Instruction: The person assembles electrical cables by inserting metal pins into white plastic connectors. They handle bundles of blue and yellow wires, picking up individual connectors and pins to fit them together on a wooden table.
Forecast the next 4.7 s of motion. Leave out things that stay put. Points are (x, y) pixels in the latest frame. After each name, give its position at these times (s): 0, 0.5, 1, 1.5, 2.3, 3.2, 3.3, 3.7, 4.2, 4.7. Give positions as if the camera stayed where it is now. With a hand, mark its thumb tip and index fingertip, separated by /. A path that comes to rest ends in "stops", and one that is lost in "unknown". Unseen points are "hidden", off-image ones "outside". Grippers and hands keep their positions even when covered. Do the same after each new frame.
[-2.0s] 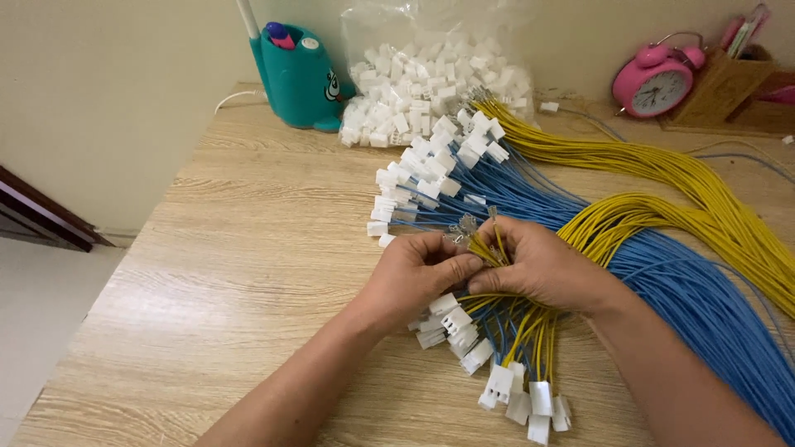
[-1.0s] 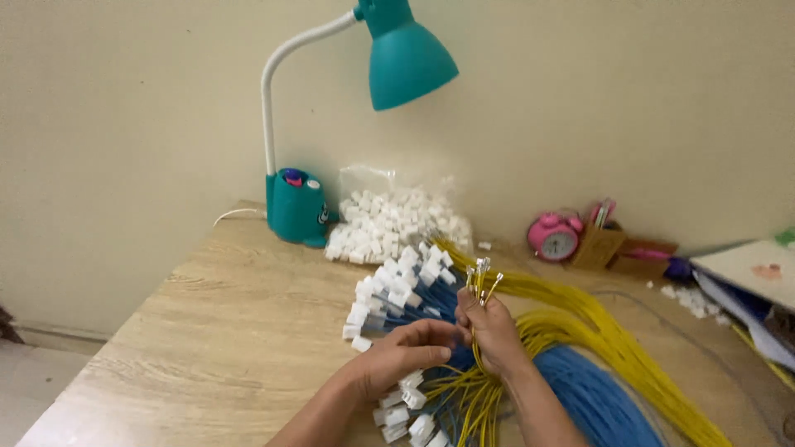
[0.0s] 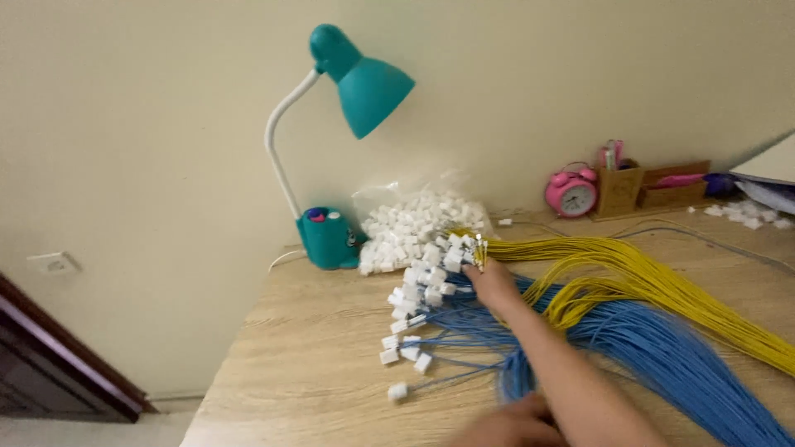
bundle of yellow wires with metal pins: (481, 261) (466, 262) (438, 282) (445, 302) (455, 287) (452, 319) (448, 316) (472, 330) (470, 326) (460, 310)
bunch of white connectors with blue and yellow wires: (515, 435) (486, 438) (454, 440) stops
white connector on a blue wire: (397, 391) (399, 359) (364, 371) stops
left hand: outside (462, 347)/(476, 348) (433, 287)/(424, 274) (439, 303)/(434, 297) (482, 322)/(468, 310) (469, 308)/(469, 291) (467, 309)/(470, 300) (471, 305)/(472, 287) (459, 307)/(460, 294) (446, 295)/(453, 294)
right hand: (465, 264)/(473, 277) (447, 276)/(458, 277) (427, 299)/(428, 287) (447, 324)/(433, 294) (454, 299)/(453, 282) (396, 292)/(387, 301) (400, 296)/(400, 303) (415, 301)/(413, 313) (429, 289)/(422, 274) (448, 324)/(449, 313)

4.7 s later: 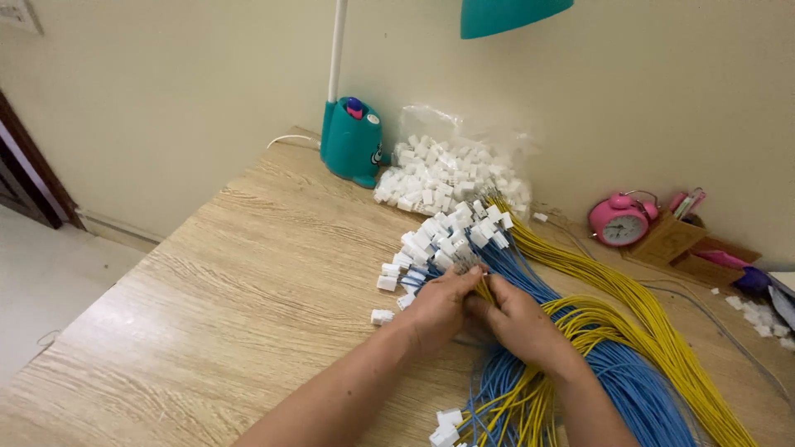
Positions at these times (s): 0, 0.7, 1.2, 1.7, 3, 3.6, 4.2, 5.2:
bundle of yellow wires with metal pins: (484, 291) (498, 282) (511, 279) (519, 274) (508, 286) (521, 282) (521, 284) (515, 287)
white connector on a blue wire: (381, 318) (381, 318) hidden hidden (423, 304) (457, 271) stops
left hand: (479, 269)/(484, 271) (470, 259)/(469, 252) (464, 263)/(469, 253) (458, 260)/(469, 251) (411, 306)/(417, 292) (445, 276)/(449, 259) (446, 276)/(452, 263) (453, 275)/(457, 258)
right hand: (468, 299)/(468, 287) (485, 284)/(494, 308) (488, 272)/(498, 308) (492, 273)/(498, 292) (481, 285)/(481, 300) (491, 286)/(492, 294) (490, 288)/(491, 284) (489, 290)/(496, 294)

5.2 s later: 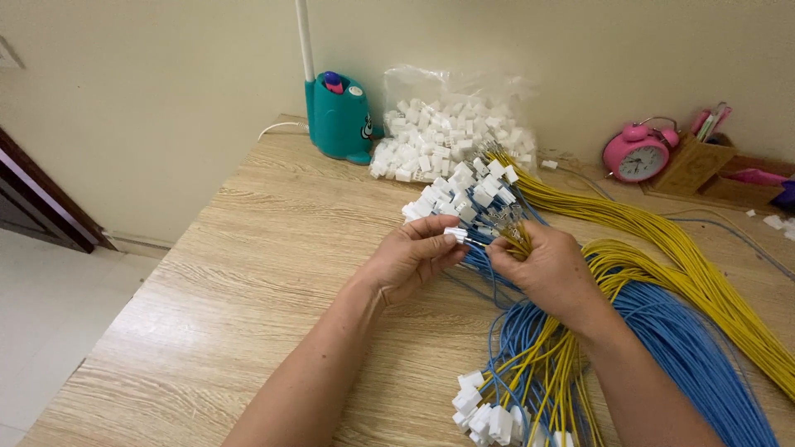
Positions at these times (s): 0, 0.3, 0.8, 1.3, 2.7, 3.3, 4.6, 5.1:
white connector on a blue wire: (456, 235) (463, 239) (464, 239) (465, 238) (483, 267) (463, 255) (457, 250) (463, 257)
left hand: (455, 240)/(457, 222) (461, 243)/(464, 225) (464, 243)/(466, 226) (461, 234)/(464, 224) (461, 232)/(462, 223) (469, 232)/(470, 232) (470, 236)/(474, 231) (452, 233)/(475, 223)
right hand: (492, 249)/(500, 253) (489, 244)/(497, 252) (483, 243)/(493, 253) (481, 237)/(488, 251) (479, 241)/(499, 276) (482, 244)/(489, 257) (494, 240)/(495, 247) (500, 230)/(504, 254)

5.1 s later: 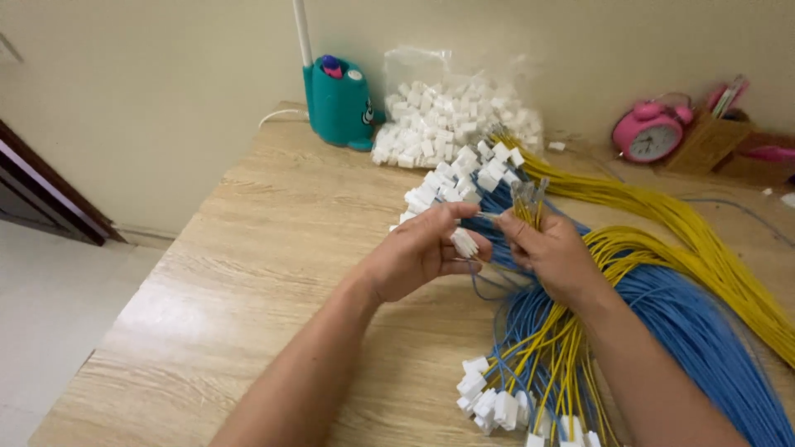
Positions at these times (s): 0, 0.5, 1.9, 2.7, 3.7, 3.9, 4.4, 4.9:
bundle of yellow wires with metal pins: (530, 215) (507, 228) (547, 211) (538, 215) (521, 224) (521, 224) (510, 230) (510, 228)
white connector on a blue wire: hidden hidden (459, 206) (460, 218) (462, 221) (463, 222) stops
left hand: (453, 218)/(477, 208) (539, 440)/(562, 419) (456, 210)/(463, 195) (461, 223)/(461, 206) (454, 220)/(454, 205) (457, 220)/(455, 208) (468, 231)/(459, 218) (470, 229)/(466, 211)
right hand: (503, 214)/(508, 239) (485, 231)/(498, 258) (518, 202)/(512, 219) (507, 203)/(497, 221) (493, 224)/(494, 233) (494, 225)/(495, 235) (487, 231)/(501, 246) (486, 227)/(496, 248)

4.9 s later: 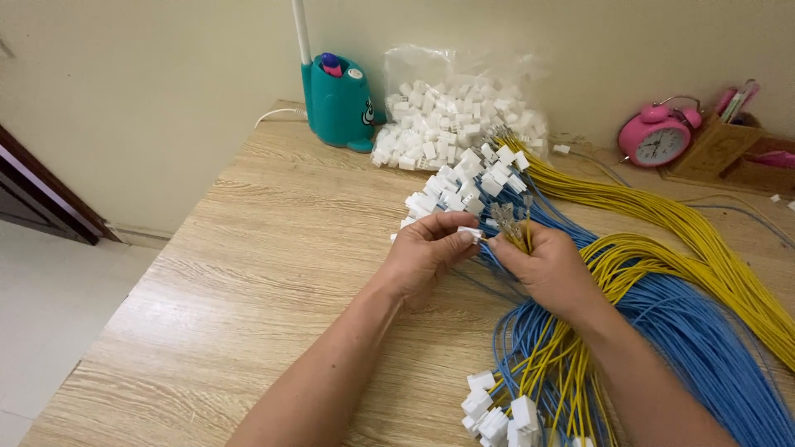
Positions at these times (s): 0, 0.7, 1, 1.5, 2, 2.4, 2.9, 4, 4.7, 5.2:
bundle of yellow wires with metal pins: (518, 237) (541, 234) (523, 245) (509, 255) (520, 240) (522, 238) (519, 237) (521, 236) (543, 222) (539, 227)
white connector on a blue wire: (470, 235) (466, 243) (452, 367) stops
white connector on a blue wire: hidden hidden (399, 238) (399, 238) (399, 238) (399, 238) (399, 238) (398, 236) (438, 213) (468, 234)
left hand: (475, 237)/(471, 218) (467, 245)/(473, 221) (482, 242)/(487, 234) (484, 236)/(484, 222) (470, 229)/(472, 223) (480, 235)/(473, 214) (486, 242)/(475, 216) (402, 252)/(399, 229) (435, 218)/(441, 210) (460, 234)/(467, 225)
right hand: (493, 235)/(503, 257) (514, 230)/(506, 246) (501, 256)/(504, 266) (490, 275)/(503, 292) (495, 237)/(504, 273) (494, 238)/(499, 262) (492, 236)/(497, 250) (497, 242)/(508, 254) (514, 219)/(524, 238) (510, 227)/(515, 254)

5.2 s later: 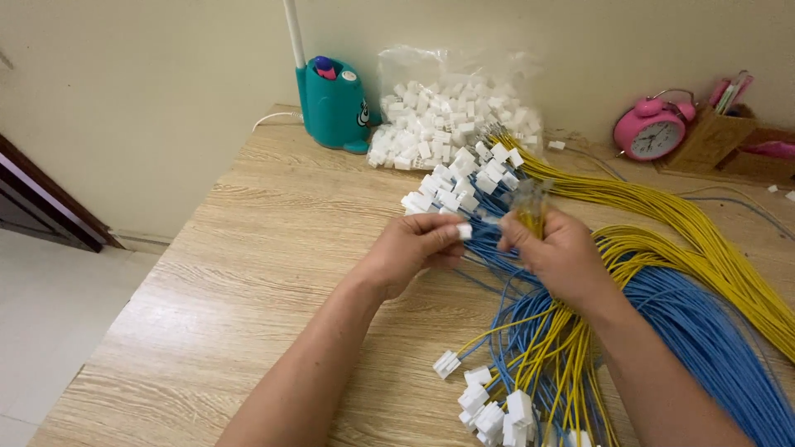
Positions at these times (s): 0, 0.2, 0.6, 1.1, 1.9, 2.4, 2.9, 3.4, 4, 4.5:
bundle of yellow wires with metal pins: (532, 221) (540, 218) (530, 222) (516, 227) (520, 228) (519, 230) (513, 235) (514, 231) (523, 230) (521, 230)
white connector on a blue wire: (463, 231) (461, 236) (466, 242) (466, 248) (461, 232) stops
left hand: (455, 231)/(462, 221) (455, 234)/(461, 226) (461, 242)/(467, 233) (460, 245)/(468, 237) (453, 230)/(464, 223) stops
right hand: (503, 222)/(508, 249) (507, 216)/(506, 228) (508, 215)/(505, 229) (495, 218)/(505, 240) (499, 231)/(502, 247) (495, 237)/(504, 246) (497, 235)/(505, 244) (499, 233)/(506, 253) (501, 232)/(507, 249) (497, 233)/(504, 247)

